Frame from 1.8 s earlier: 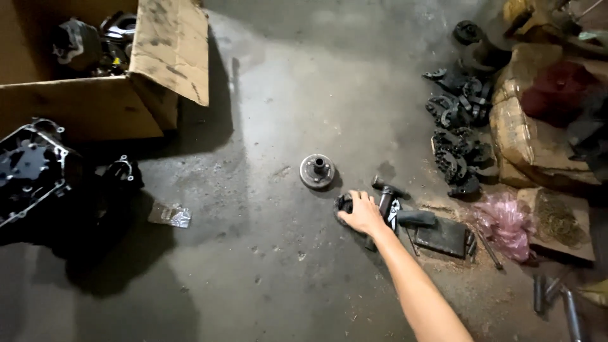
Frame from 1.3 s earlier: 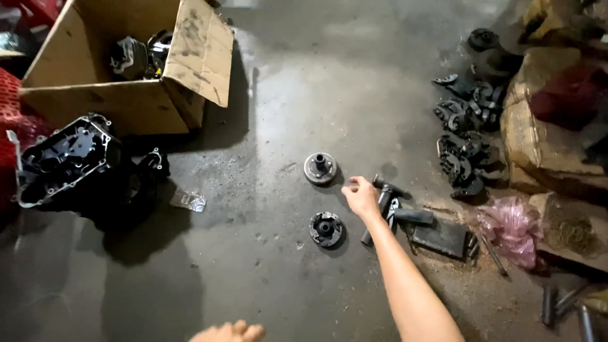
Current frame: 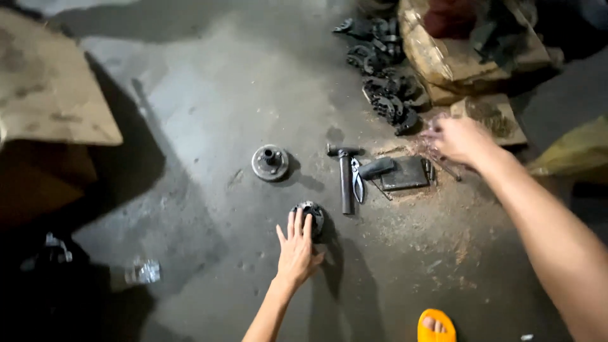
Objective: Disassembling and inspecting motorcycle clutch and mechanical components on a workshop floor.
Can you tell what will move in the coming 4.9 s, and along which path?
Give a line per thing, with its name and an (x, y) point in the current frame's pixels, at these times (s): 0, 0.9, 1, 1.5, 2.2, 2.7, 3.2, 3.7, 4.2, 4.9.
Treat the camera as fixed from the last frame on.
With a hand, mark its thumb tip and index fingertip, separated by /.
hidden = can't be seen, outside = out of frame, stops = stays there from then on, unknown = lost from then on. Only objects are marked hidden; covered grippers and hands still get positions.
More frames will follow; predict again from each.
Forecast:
black clutch hub plate: (308, 220) (259, 264) (285, 251) (306, 240) (307, 242) (308, 241) (314, 245) (314, 242) stops
black-handled screwdriver: (376, 168) (372, 177) (374, 176) (377, 216) (318, 232) (316, 233) (323, 233) (329, 234) (324, 240) (311, 234)
left hand: (320, 256)/(307, 216) (269, 277)/(246, 239) (294, 268)/(272, 230) (315, 262)/(288, 227) (318, 265)/(290, 232) (321, 262)/(292, 232) (306, 231)/(299, 232) (306, 231)/(300, 229) (299, 235)/(292, 233) (306, 239)/(296, 237)
right hand: (447, 139)/(444, 139) (384, 178)/(377, 173) (390, 183)/(380, 176) (373, 225)/(377, 206) (317, 233)/(309, 226) (315, 233)/(310, 227) (322, 232)/(314, 227) (317, 224)/(316, 227) (326, 246)/(321, 236) (313, 238)/(311, 236)

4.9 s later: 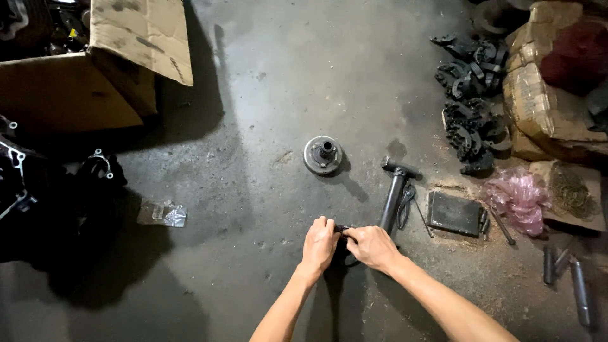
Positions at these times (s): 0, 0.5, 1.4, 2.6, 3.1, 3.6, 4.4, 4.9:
black-handled screwdriver: (348, 235) (345, 226) (352, 233) (402, 226) (379, 231) (366, 227) (347, 221) (359, 236)
left hand: (339, 238)/(331, 232) (334, 228)/(332, 226) (326, 228)/(328, 223) (338, 252)/(348, 215) (345, 258)/(328, 218) (339, 258)/(331, 221) (332, 225)/(331, 221) (335, 224)/(332, 223)
right hand: (349, 239)/(347, 236) (348, 227)/(346, 229) (345, 224)/(346, 230) (394, 227)/(391, 223) (378, 234)/(374, 216) (351, 233)/(348, 223) (348, 234)/(349, 229) (348, 226)/(345, 226)

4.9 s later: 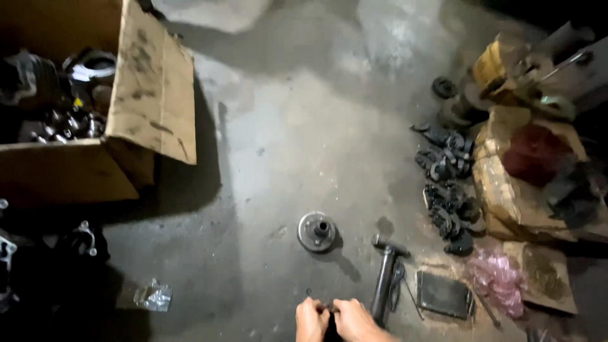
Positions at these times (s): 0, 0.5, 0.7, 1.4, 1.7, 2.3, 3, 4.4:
black clutch hub plate: (332, 325) (328, 329) (337, 329) (348, 324) (348, 318) (347, 325) (344, 332) (351, 339)
black-handled screwdriver: (353, 335) outside outside outside (394, 332) hidden hidden hidden
left hand: (325, 310)/(322, 310) (312, 313)/(311, 311) (300, 307)/(298, 304) outside/(356, 305) outside/(333, 298) outside/(334, 306) (341, 315)/(334, 313) (302, 304)/(300, 300)
right hand: (339, 315)/(336, 314) (332, 335)/(329, 335) outside outside (383, 329)/(380, 319) (360, 314)/(359, 312) (358, 324)/(349, 314) (383, 332)/(382, 314)

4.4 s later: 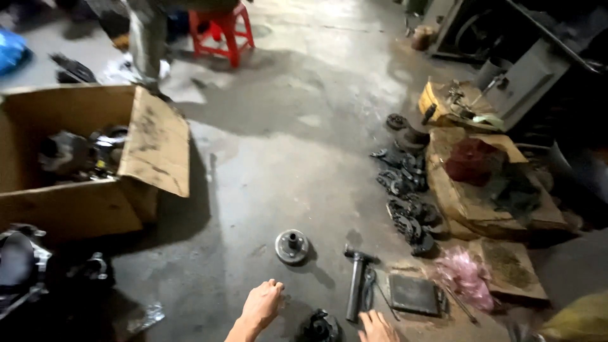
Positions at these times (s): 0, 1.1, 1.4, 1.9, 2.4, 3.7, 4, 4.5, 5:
metal hammer: (356, 281) (363, 269) (380, 284) (360, 338) (341, 341) (387, 336) stops
left hand: (278, 298)/(277, 295) (302, 332)/(297, 323) outside/(305, 324) (344, 341)/(312, 309) outside/(316, 309) outside (305, 341)/(299, 341) outside outside/(292, 324)
right hand: (363, 333)/(360, 315) (358, 278)/(366, 277) (373, 280)/(376, 280) outside/(363, 323) outside/(342, 325) (329, 340)/(338, 329) (333, 327)/(333, 314) (310, 299)/(311, 298) (332, 298)/(336, 296)

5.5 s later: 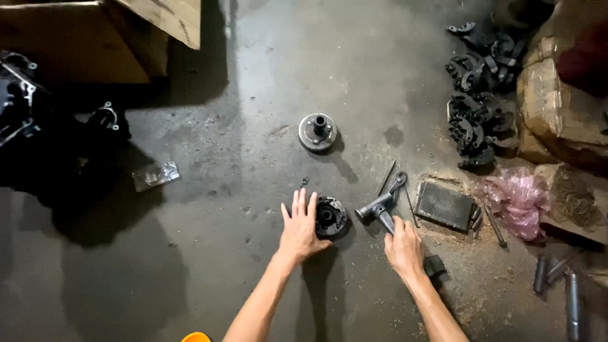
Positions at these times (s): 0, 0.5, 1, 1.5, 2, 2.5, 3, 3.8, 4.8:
clutch shoe ring: hidden hidden hidden (327, 198) (343, 168) stops
metal hammer: (387, 222) (344, 229) (345, 236) (402, 239) (402, 246) stops
left hand: (326, 245)/(313, 194) (348, 238)/(321, 195) (342, 235)/(318, 194) (333, 211)/(318, 172) (333, 226)/(328, 217) (327, 226)/(322, 224) (327, 227)/(324, 226) (320, 228)/(318, 224) (317, 227)/(320, 222)
right hand: (389, 235)/(394, 219) (344, 241)/(348, 220) (346, 251)/(347, 230) (403, 248)/(408, 233) (343, 225)/(342, 215) (339, 246)/(330, 236) (327, 238)/(326, 228) (323, 241)/(319, 236) (337, 239)/(337, 237)

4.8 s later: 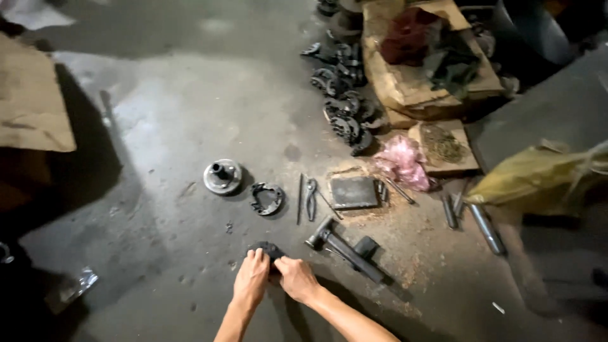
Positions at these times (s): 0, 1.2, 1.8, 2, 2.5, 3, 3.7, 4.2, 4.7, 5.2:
left hand: (264, 268)/(265, 262) (258, 269)/(257, 263) (258, 272)/(258, 260) (267, 265)/(262, 254) (264, 264)/(258, 259) (258, 267)/(255, 254) (261, 266)/(262, 257) (261, 263)/(258, 247) (265, 264)/(258, 246) (253, 262)/(255, 264)
right hand: (282, 273)/(281, 271) (355, 215)/(344, 174) (332, 194)/(364, 164) (315, 217)/(322, 202) (286, 269)/(275, 264) (269, 274)/(268, 275) (275, 266)/(275, 252) (278, 270)/(275, 268) (282, 267)/(275, 260) (353, 142)/(358, 131)

